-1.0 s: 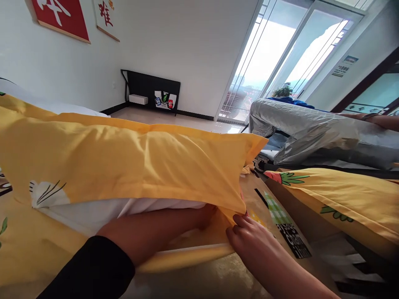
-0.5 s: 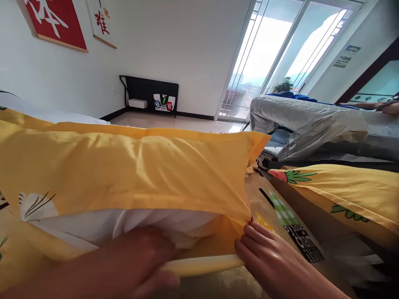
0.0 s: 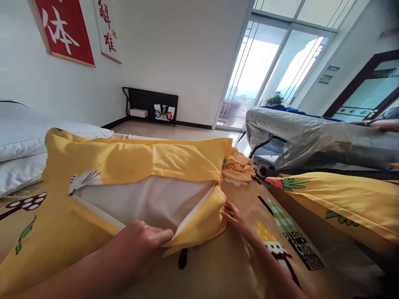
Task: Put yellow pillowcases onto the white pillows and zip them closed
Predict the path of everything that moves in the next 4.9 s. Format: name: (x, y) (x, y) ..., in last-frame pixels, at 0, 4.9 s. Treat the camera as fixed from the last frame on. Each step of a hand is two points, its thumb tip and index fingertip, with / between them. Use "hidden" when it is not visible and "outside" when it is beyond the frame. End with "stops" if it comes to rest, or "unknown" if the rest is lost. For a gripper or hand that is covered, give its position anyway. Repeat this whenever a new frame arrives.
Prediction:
pillow in yellow pillowcase: (134, 199) (172, 203)
left hand: (167, 243)/(163, 261) (87, 169)/(91, 180)

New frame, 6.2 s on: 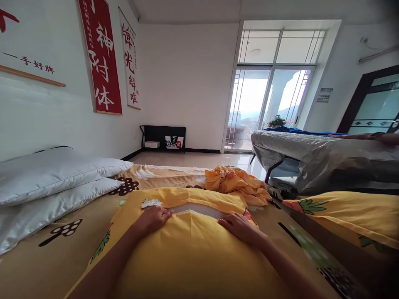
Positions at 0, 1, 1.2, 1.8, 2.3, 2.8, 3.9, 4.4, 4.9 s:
pillow in yellow pillowcase: (190, 245) (189, 253) (187, 252) (190, 248) (192, 254) (184, 263) (188, 261) (190, 262) (190, 265)
left hand: (173, 211)/(166, 224) (166, 217)/(165, 219) (162, 219)/(161, 211) (156, 198)/(158, 198) (150, 226)/(147, 238) (141, 270)/(161, 263) (100, 252)/(105, 228) (120, 247)/(130, 231) (115, 241)/(120, 243)
right hand: (219, 221)/(224, 229) (225, 209)/(225, 199) (225, 210)/(224, 203) (233, 204)/(231, 205) (242, 235)/(250, 248) (244, 242)/(240, 249) (177, 242)/(180, 244) (172, 244)/(179, 252) (171, 236)/(175, 240)

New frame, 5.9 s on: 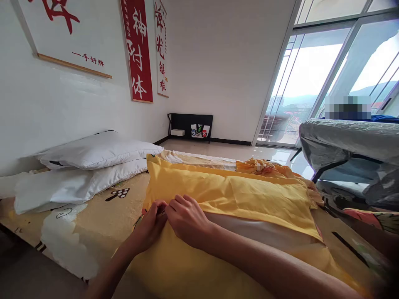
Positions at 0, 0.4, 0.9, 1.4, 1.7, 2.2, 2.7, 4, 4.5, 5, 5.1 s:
pillow in yellow pillowcase: (224, 235) (223, 232) (224, 232) (224, 231) (222, 229) (220, 226) (220, 227) stops
left hand: (164, 213)/(167, 209) (164, 213)/(167, 208) (165, 212)/(168, 210) (167, 210)/(167, 205) (165, 207)/(165, 204) (173, 201)/(168, 204) (171, 202)/(170, 204) (170, 192)/(171, 198) stops
right hand: (171, 214)/(169, 216) (167, 213)/(166, 212) (169, 211)/(170, 212) (170, 211)/(170, 210) (169, 207)/(169, 208) (176, 198)/(176, 198) (176, 202)/(177, 204) (175, 191)/(176, 191) (184, 193)/(185, 196) (179, 190)/(180, 196) (179, 189)/(179, 195)

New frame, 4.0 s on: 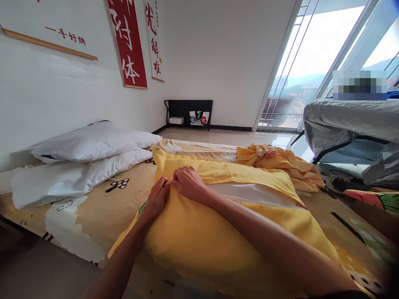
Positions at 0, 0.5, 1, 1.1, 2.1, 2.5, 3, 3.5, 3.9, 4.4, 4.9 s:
pillow in yellow pillowcase: (221, 216) (224, 216) (223, 216) (224, 217) (225, 217) (223, 215) (223, 216) (225, 215) (228, 218) (233, 225) (228, 229)
left hand: (169, 182)/(170, 187) (169, 180)/(167, 188) (169, 182)/(167, 189) (171, 182)/(168, 189) (170, 182)/(168, 187) (170, 183)/(168, 188) (169, 180)/(167, 188) (170, 179)/(168, 188) (169, 178)/(168, 186) (227, 190)/(231, 193) (225, 195)/(224, 201)
right hand: (174, 180)/(175, 181) (183, 182)/(184, 185) (178, 179)/(179, 186) (178, 179)/(178, 185) (174, 188)/(176, 188) (175, 187)/(172, 188) (188, 183)/(187, 188) (212, 186)/(215, 196) (239, 190)/(249, 199) (243, 195)/(251, 207) (272, 212)/(280, 230)

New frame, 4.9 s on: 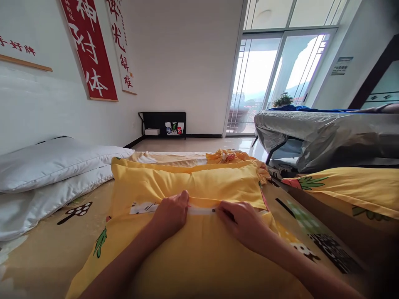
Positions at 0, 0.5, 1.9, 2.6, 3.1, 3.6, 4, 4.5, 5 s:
pillow in yellow pillowcase: (187, 233) (189, 232) (190, 225) (188, 225) (194, 220) (188, 218) (193, 216) (187, 215) (183, 215)
left hand: (185, 200)/(185, 206) (216, 212)/(220, 201) (259, 225)/(259, 218) (246, 229)/(255, 226) (207, 196)/(212, 200) (205, 204)/(208, 211) (182, 188)/(184, 183) unknown
right hand: (219, 208)/(225, 222) (236, 214)/(237, 224) (265, 234)/(263, 237) (277, 225)/(280, 239) (284, 218)/(287, 234) (262, 211)/(262, 207) (262, 204)/(260, 206) unknown

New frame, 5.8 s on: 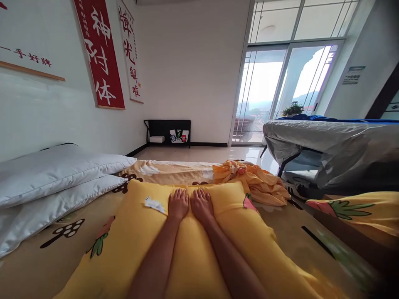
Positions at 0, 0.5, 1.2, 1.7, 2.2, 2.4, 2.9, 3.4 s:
pillow in yellow pillowcase: (187, 234) (191, 235) (188, 246) (188, 250) (185, 248) stops
left hand: (187, 191)/(187, 187) (176, 193)/(176, 186) (133, 216)/(131, 206) outside/(85, 279) (126, 253)/(126, 228) (188, 225)/(194, 208) (193, 233)/(195, 215) (194, 234)/(195, 215)
right hand: (193, 193)/(194, 188) (210, 192)/(207, 190) (250, 221)/(247, 214) (293, 278)/(288, 275) (267, 248)/(266, 232) (199, 228)/(197, 209) (235, 246)/(236, 225) outside/(309, 279)

